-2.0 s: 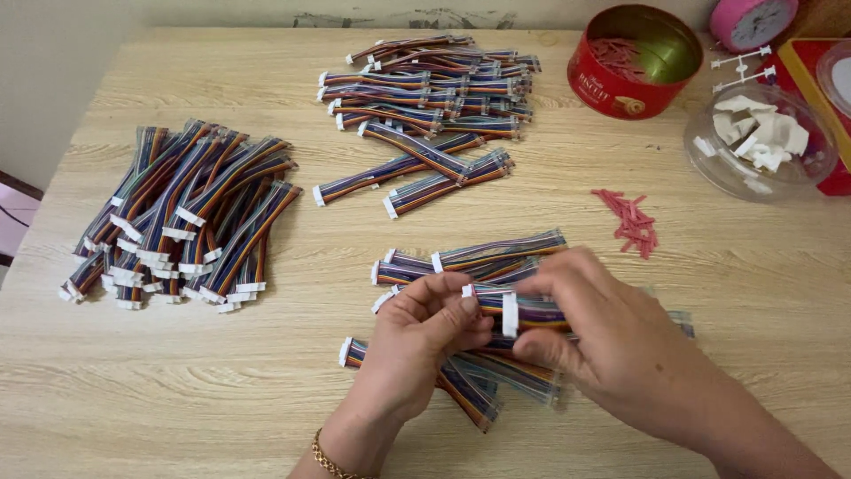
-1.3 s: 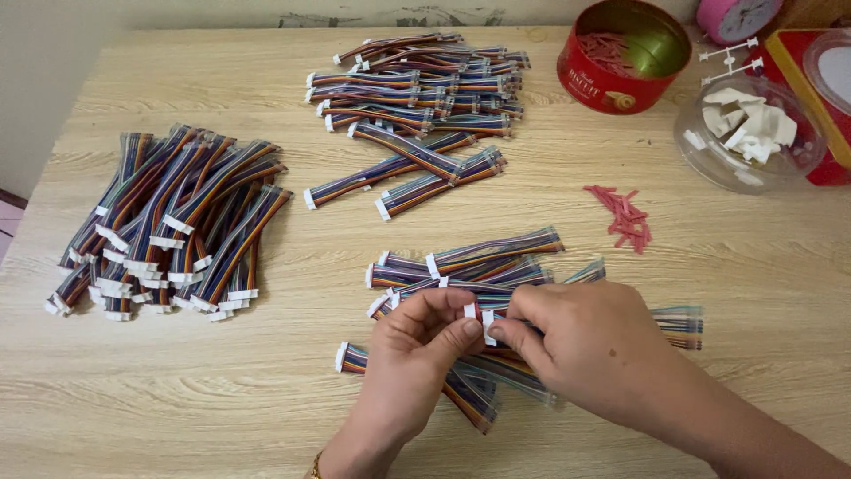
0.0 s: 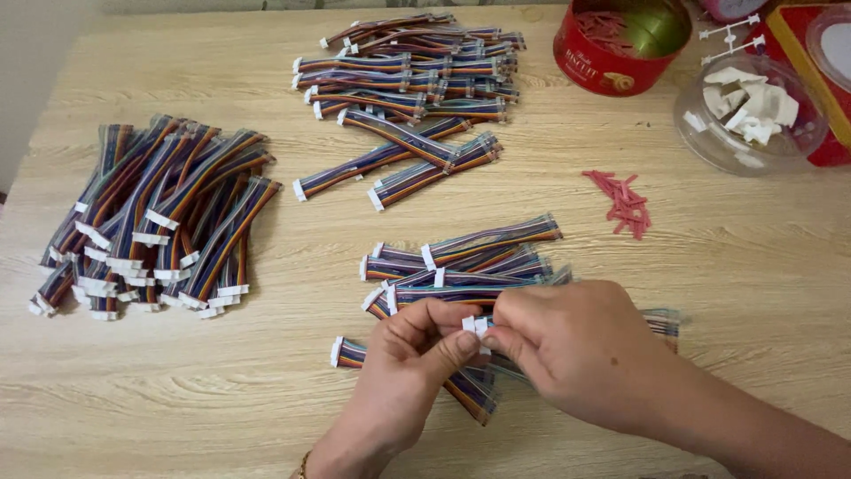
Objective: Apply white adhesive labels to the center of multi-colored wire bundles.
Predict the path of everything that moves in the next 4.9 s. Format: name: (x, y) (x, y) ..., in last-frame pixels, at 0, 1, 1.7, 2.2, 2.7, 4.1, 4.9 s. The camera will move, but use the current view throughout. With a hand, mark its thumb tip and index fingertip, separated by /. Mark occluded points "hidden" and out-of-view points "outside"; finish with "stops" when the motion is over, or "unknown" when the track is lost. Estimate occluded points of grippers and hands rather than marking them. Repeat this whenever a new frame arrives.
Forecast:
rainbow ribbon cable with wide white connector: (580, 330) (671, 257) (692, 243) (696, 244) (680, 241) (576, 296) (565, 299)
rainbow ribbon cable with white connector: (521, 301) (469, 298) (469, 298) (469, 298) (469, 298) hidden hidden
rainbow ribbon cable with white connector: (400, 134) (400, 134) (395, 130) (412, 130) (380, 104) (502, 225) (541, 270)
left hand: (472, 335)/(477, 318) (340, 124)/(326, 124) (331, 133)/(333, 113) (350, 146)/(333, 131) (328, 151)/(306, 113) (411, 253)/(413, 228) (461, 278)/(462, 252)
right hand: (492, 340)/(517, 333) (613, 244)/(626, 228) (637, 233)/(624, 215) (627, 234)/(631, 221) (641, 226)/(638, 207) (503, 286)/(478, 241) (490, 325)/(473, 263)

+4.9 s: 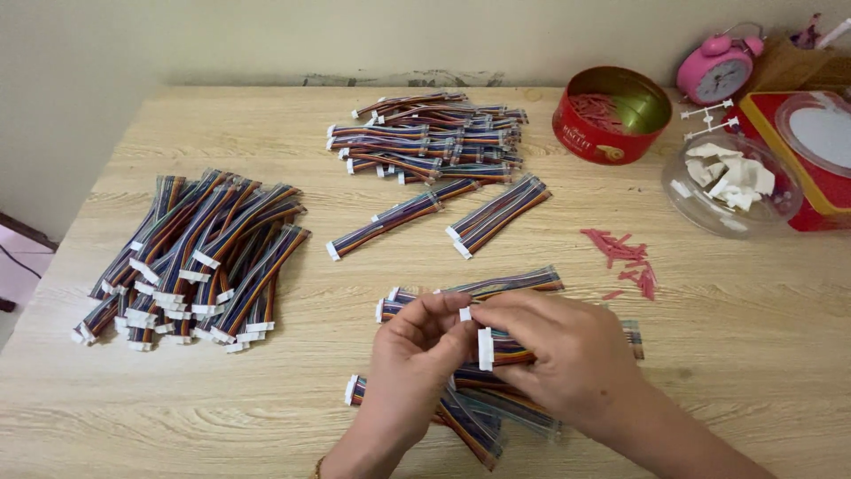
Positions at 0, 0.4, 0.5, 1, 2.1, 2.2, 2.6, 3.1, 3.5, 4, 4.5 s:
rainbow ribbon cable with wide white connector: (561, 345) (564, 345) (566, 345) (566, 350) (566, 357) (567, 360) (564, 362) (602, 358) (686, 344) (693, 338) (595, 355)
small red plastic clip: (482, 316) (478, 322) (478, 324) (479, 335) hidden hidden hidden hidden hidden hidden hidden
left hand: (466, 323)/(467, 300) (468, 332)/(466, 305) (465, 332)/(463, 304) (466, 337)/(462, 300) (473, 336)/(456, 296) (472, 338)/(450, 295) (474, 329)/(450, 304) (464, 331)/(450, 300) (444, 324)/(432, 297) (451, 328)/(441, 309) (469, 347)/(457, 321)
right hand: (493, 369)/(477, 309) (505, 365)/(478, 308) (505, 362)/(481, 308) (497, 372)/(480, 312) (495, 380)/(479, 322) (495, 384)/(478, 325) (487, 374)/(467, 324) (522, 373)/(504, 304) (609, 305)/(608, 310) (606, 356)/(655, 265) (498, 361)/(530, 356)

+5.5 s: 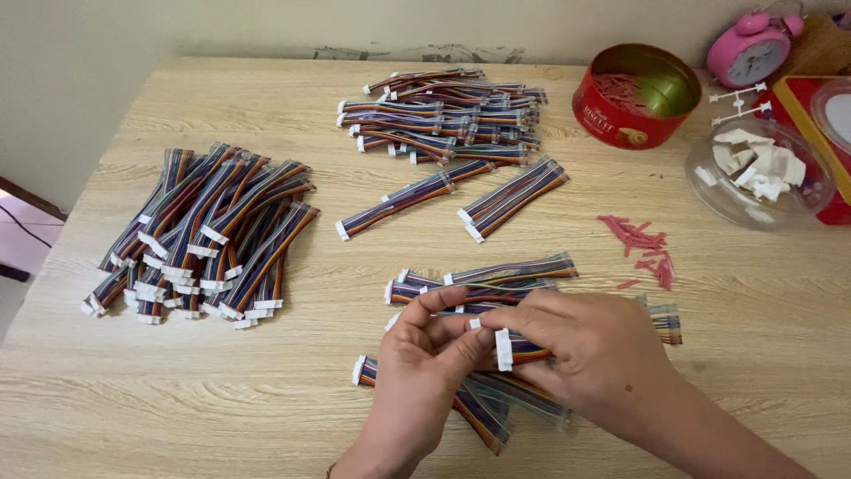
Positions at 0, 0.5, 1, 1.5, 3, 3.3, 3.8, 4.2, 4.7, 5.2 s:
rainbow ribbon cable with wide white connector: (592, 337) (592, 333) (593, 335) (610, 337) (596, 354) (596, 356) (620, 346) (705, 322) (732, 317) (679, 302)
rainbow ribbon cable with white connector: (561, 317) (561, 314) (561, 317) (553, 311) (533, 327) (533, 326) (523, 316) (517, 358) stops
rainbow ribbon cable with white connector: (521, 205) (521, 205) (521, 205) (521, 205) (521, 205) (521, 205) (521, 205) (521, 205) (519, 194) (493, 203)
small red plastic clip: hidden (487, 325) (489, 324) (483, 323) (490, 348) (474, 338) (449, 323) hidden hidden hidden
left hand: (482, 329)/(467, 296) (473, 327)/(479, 307) (476, 320)/(484, 307) (471, 321)/(478, 307) (478, 346)/(484, 331) (483, 347)/(489, 332) (435, 320)/(447, 308) (419, 289)/(411, 258) (487, 230)/(467, 211) (445, 218)/(435, 206)
right hand: (512, 373)/(487, 319) (517, 365)/(488, 307) (514, 364)/(487, 304) (512, 344)/(534, 330) (513, 358)/(543, 354) (515, 360)/(538, 355) (539, 343)/(553, 346) (625, 318)/(628, 290) (665, 292)/(675, 285) (636, 293)/(625, 271)

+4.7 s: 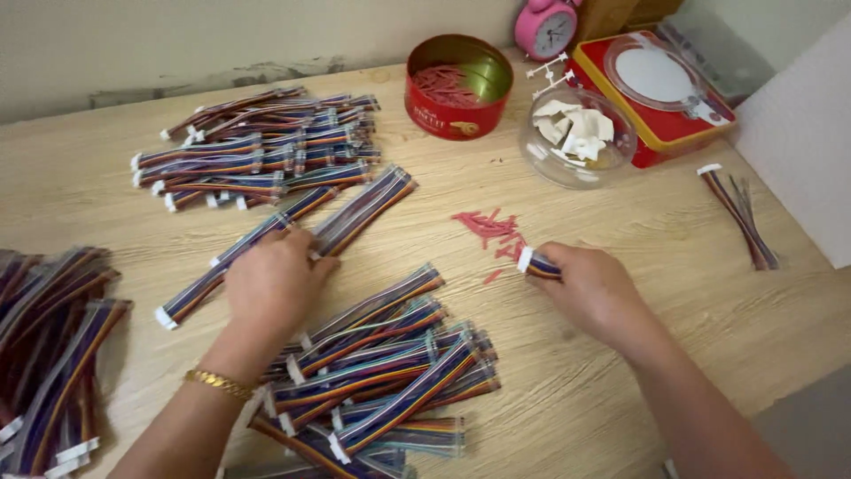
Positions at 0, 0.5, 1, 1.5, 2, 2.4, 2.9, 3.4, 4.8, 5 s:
rainbow ribbon cable with wide white connector: (585, 285) (543, 280) (536, 313) (429, 370) (403, 378) (419, 374) (416, 401) (415, 396) (432, 380) (432, 369)
rainbow ribbon cable with white connector: (359, 224) (324, 248) (306, 295) (353, 326) (381, 350) (376, 350) (383, 358) (375, 354) (390, 347) (393, 352)
small red plastic clip: hidden hidden (465, 285) (341, 378) hidden hidden hidden hidden (338, 382) (341, 383)
left hand: (343, 266)/(317, 250) (282, 274)/(270, 262) (235, 335)/(251, 307) (280, 374)/(293, 349) (325, 378)/(316, 347) (322, 387)/(318, 359) (335, 398)/(315, 366) (327, 393)/(288, 370) (325, 387)/(320, 360) (330, 389)/(337, 361)
right hand: (527, 278)/(535, 267) (506, 283)/(493, 263) (480, 288)/(465, 261) (375, 396)/(329, 348) (357, 416)/(304, 359) (358, 417)/(323, 369) (362, 447)/(320, 394) (358, 442)/(323, 390) (372, 417)/(337, 370) (363, 414)/(339, 363)

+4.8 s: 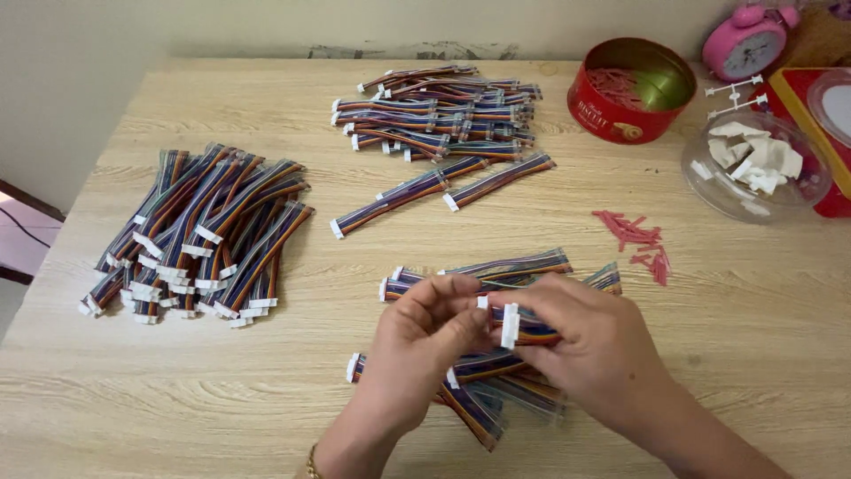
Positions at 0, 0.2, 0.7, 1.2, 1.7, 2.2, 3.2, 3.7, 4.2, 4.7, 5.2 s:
rainbow ribbon cable with wide white connector: (582, 333) (582, 325) (579, 324) (596, 333) (595, 326) (733, 291) (696, 263) (648, 300) (577, 315) (577, 322) (585, 318)
rainbow ribbon cable with white connector: (551, 293) (548, 299) (542, 306) (529, 295) (525, 287) (515, 355) stops
rainbow ribbon cable with white connector: (501, 180) (501, 180) (501, 180) (501, 180) (501, 180) (501, 180) (493, 189) (490, 191) (539, 266) (554, 282) (562, 280)
small red plastic clip: hidden hidden hidden hidden hidden hidden hidden (586, 261) (487, 282) hidden hidden
left hand: (477, 311)/(474, 290) (480, 315)/(484, 297) (473, 315)/(477, 297) (480, 327)/(486, 308) (472, 317)/(479, 297) (464, 213)/(451, 191) (442, 216)/(430, 205) (435, 227)/(434, 209) (464, 289)/(462, 261) (482, 299)/(478, 275) (482, 303)/(478, 278)
right hand: (513, 349)/(498, 297) (506, 343)/(495, 295) (502, 346)/(491, 295) (509, 331)/(534, 326) (514, 318)/(530, 318) (671, 265)/(681, 263) (641, 235)/(645, 241) (594, 264)/(581, 250) (513, 322)/(488, 253) (495, 336)/(487, 275) (511, 344)/(487, 281)

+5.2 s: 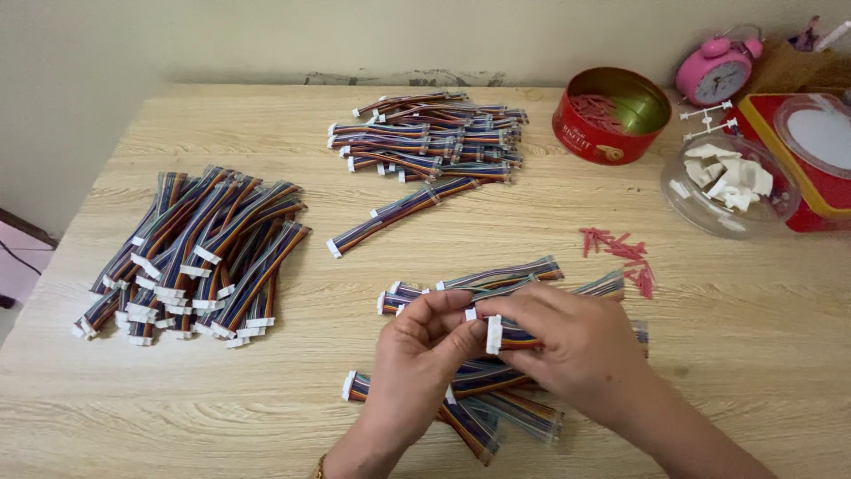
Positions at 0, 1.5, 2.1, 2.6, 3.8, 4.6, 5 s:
rainbow ribbon cable with wide white connector: (570, 337) (576, 348) (574, 351) (582, 351) (570, 355) (570, 343) (588, 346)
rainbow ribbon cable with white connector: (548, 301) (549, 312) (546, 316) (556, 315) (541, 316) (522, 313) (531, 313)
left hand: (474, 324)/(470, 300) (471, 328)/(448, 297) (474, 327)/(450, 300) (472, 331)/(459, 289) (475, 332)/(455, 318) (457, 314)/(465, 298) (462, 328)/(472, 308)
right hand: (502, 363)/(479, 303) (496, 370)/(475, 316) (496, 377)/(484, 315) (503, 374)/(483, 318) (498, 381)/(485, 318) (488, 379)/(494, 285) (499, 348)/(524, 344)

